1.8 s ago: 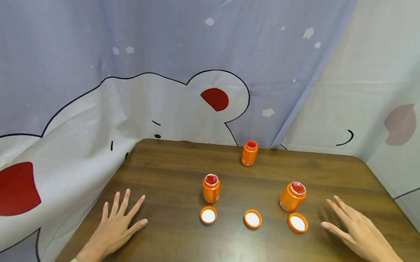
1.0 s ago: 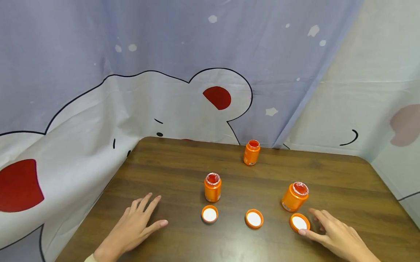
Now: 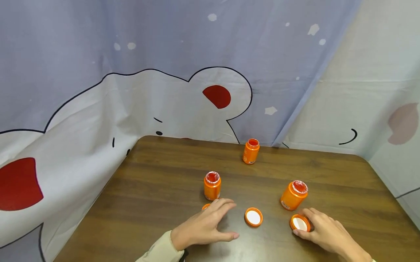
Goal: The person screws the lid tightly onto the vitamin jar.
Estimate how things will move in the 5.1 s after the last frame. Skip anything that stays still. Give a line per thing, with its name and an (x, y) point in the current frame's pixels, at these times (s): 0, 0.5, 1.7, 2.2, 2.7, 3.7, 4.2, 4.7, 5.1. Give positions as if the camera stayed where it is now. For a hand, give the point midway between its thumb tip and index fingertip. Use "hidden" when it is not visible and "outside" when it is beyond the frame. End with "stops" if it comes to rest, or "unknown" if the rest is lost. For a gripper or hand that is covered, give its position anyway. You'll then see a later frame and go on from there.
orange jar lid with white liner: (300, 223) (298, 220) (294, 181) (299, 184) stops
left hand: (236, 217) (256, 215) (281, 209) (288, 204) (291, 195) (296, 190) stops
right hand: (293, 222) (294, 220) (290, 180) (295, 183) stops

